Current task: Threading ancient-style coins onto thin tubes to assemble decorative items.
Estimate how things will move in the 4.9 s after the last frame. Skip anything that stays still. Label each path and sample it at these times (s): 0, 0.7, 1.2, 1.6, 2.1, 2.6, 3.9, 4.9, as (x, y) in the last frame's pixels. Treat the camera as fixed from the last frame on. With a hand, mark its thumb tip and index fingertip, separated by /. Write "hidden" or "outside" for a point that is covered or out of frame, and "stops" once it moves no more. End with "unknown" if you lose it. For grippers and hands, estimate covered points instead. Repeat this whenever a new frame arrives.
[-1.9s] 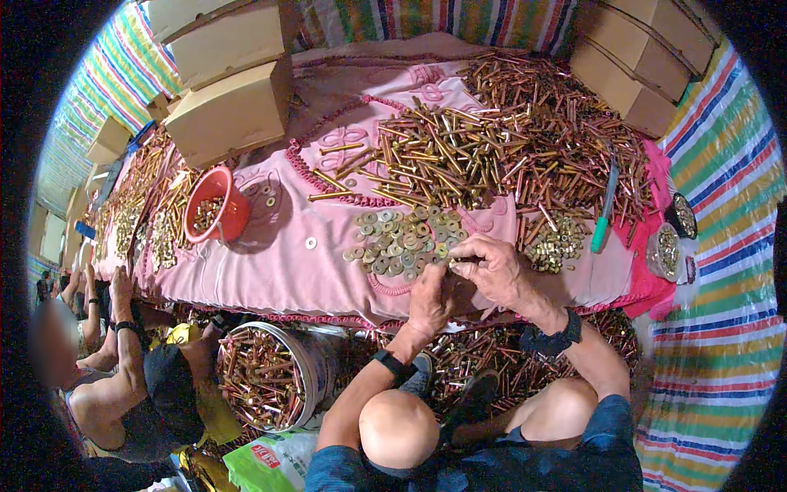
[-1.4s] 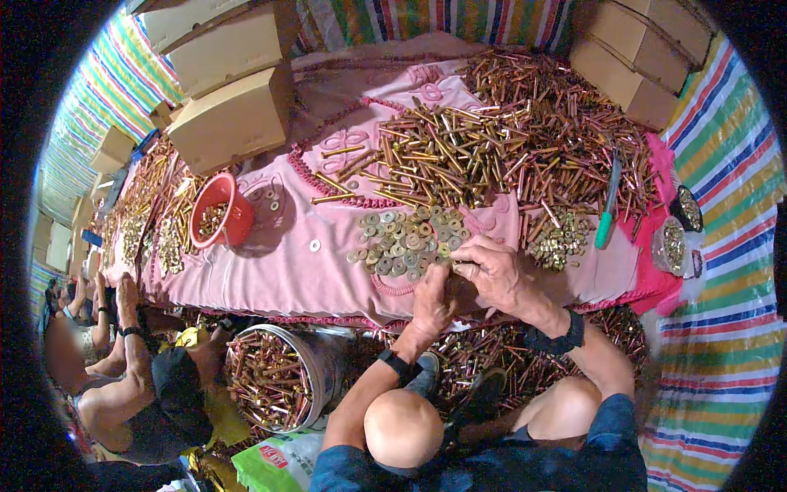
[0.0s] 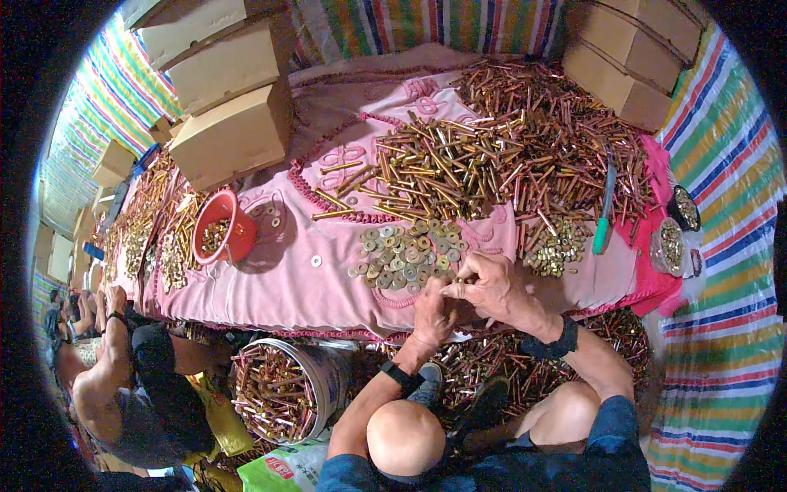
long brass-coloured bolt: hidden hidden (475, 233) (484, 251) stops
long brass-coloured bolt: hidden hidden (488, 229) (507, 249) (452, 283) stops
left hand: (452, 303)/(451, 281) (472, 301)/(466, 306) (465, 293)/(459, 286) (463, 294)/(453, 274) (456, 291)/(449, 280) (458, 292)/(453, 285) (454, 303)/(457, 286) (455, 295)/(451, 285)
right hand: (450, 293)/(460, 273) (473, 212)/(481, 191) (488, 247)/(491, 239) (521, 252)/(517, 239) (465, 268)/(467, 259) (474, 247)/(478, 247) (446, 287)/(447, 275) (526, 244)/(527, 244)

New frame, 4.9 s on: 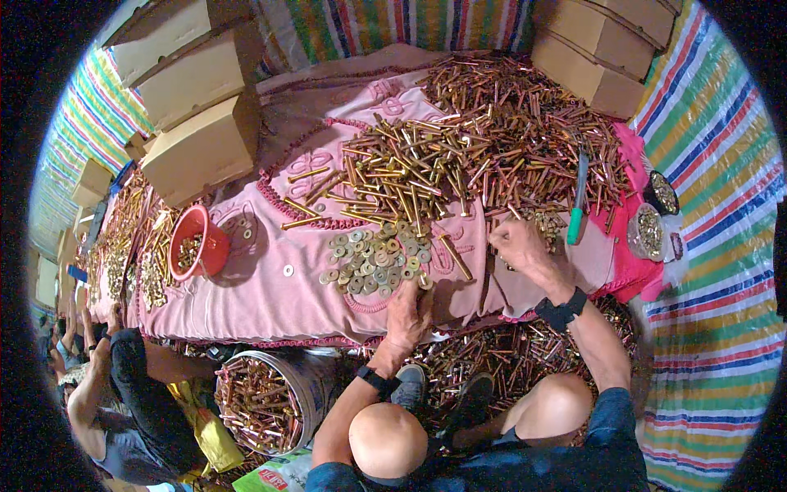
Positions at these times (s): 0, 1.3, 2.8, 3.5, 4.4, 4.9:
right hand: (498, 239)/(500, 238) (432, 279)/(420, 264) (438, 280)/(432, 272) (434, 287)/(426, 281) (435, 288)/(432, 283) (434, 276)/(434, 272)

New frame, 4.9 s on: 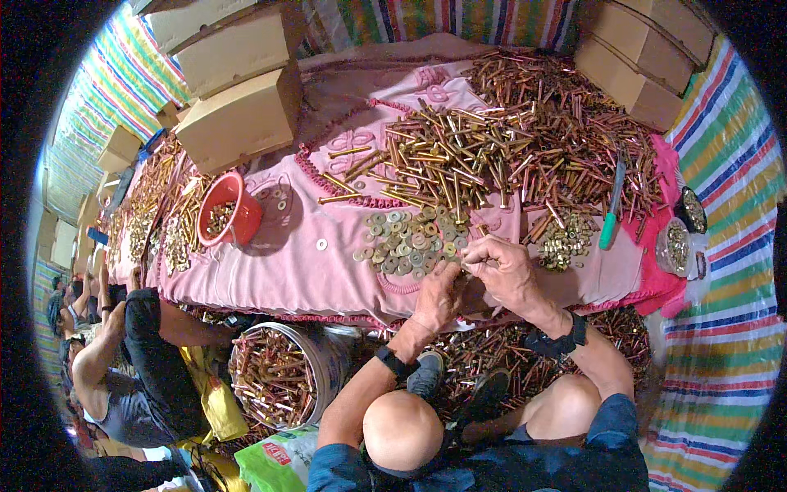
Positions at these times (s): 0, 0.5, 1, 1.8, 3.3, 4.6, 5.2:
long brass-coloured bolt: hidden hidden hidden hidden hidden (459, 222) (445, 263)
right hand: (470, 264)/(470, 259) (471, 267)/(468, 263) (464, 263)/(471, 254) (468, 270)/(460, 258) (457, 277)/(469, 262) (456, 226)/(468, 228) (459, 242)/(469, 237)

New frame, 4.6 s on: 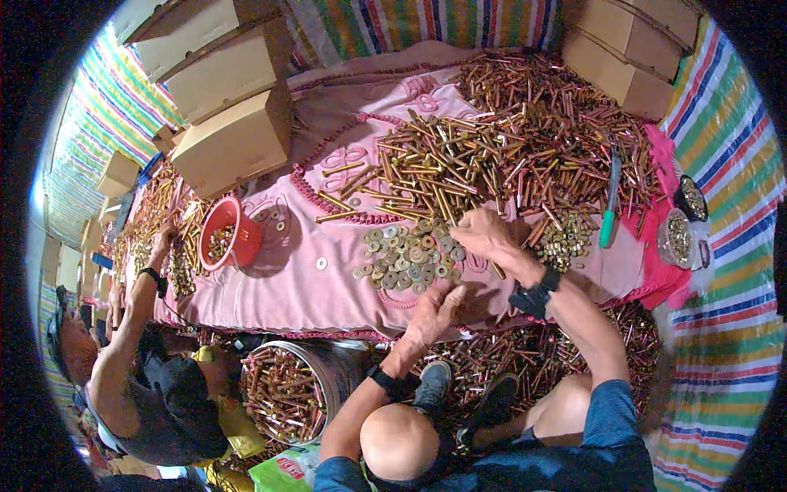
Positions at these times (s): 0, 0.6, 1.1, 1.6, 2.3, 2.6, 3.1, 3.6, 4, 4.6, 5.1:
long brass-coloured bolt: (496, 264) hidden hidden hidden hidden (493, 246) (460, 269) stops
long brass-coloured bolt: (457, 231) (444, 274) (446, 280) (449, 281) (451, 286) (454, 282) (449, 280) (450, 280) (455, 282) (450, 280) (442, 282)
round metal washer: hidden (460, 257) (452, 269) (450, 273) (451, 288) (455, 286) hidden hidden hidden hidden hidden
thin brass-coloured tube: hidden hidden hidden hidden hidden hidden (535, 232) (523, 231) (463, 264) (454, 273) (445, 274)
left hand: (461, 288)/(465, 287) (457, 280)/(455, 281) (453, 288)/(450, 281) (455, 297)/(446, 293) (457, 292)/(453, 285) (461, 288)/(454, 271) (459, 286)/(457, 277) (459, 288)/(454, 285) (461, 291)/(458, 283) (458, 287)/(447, 270) (447, 287)/(442, 286)
right hand: (454, 236)/(466, 237) (458, 252)/(468, 246) (457, 264)/(460, 270) (452, 268)/(461, 276) (492, 257)/(487, 248) (491, 250)/(492, 245) (544, 227)/(540, 222) (523, 231)/(520, 222) (470, 252)/(471, 225) (464, 279)/(457, 266) (447, 287)/(446, 268)

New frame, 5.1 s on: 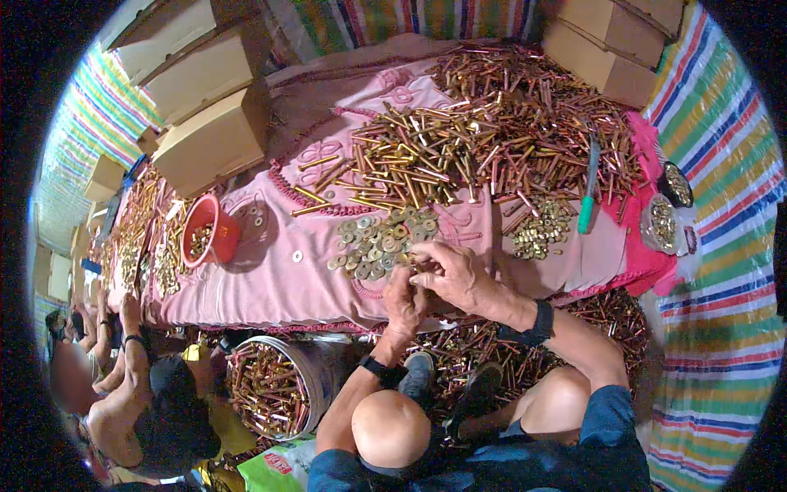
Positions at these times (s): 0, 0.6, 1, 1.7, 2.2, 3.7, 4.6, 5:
long brass-coloured bolt: (414, 271) (418, 287) (417, 286) (413, 277) (420, 272) (425, 273) stops
thin brass-coloured tube: (416, 262) (467, 231) (479, 232) hidden hidden hidden hidden hidden
left hand: (421, 276)/(416, 275) (443, 283)/(421, 259) (439, 276)/(427, 263) (423, 274)/(423, 263) (430, 274)/(427, 267) (430, 287)/(431, 271) stops
right hand: (419, 276)/(417, 256) (459, 234)/(462, 230) (468, 234)/(475, 236) (445, 273)/(438, 270) (498, 240)/(499, 230) (432, 274)/(422, 262) (429, 275)/(427, 262) (430, 279)/(426, 269)

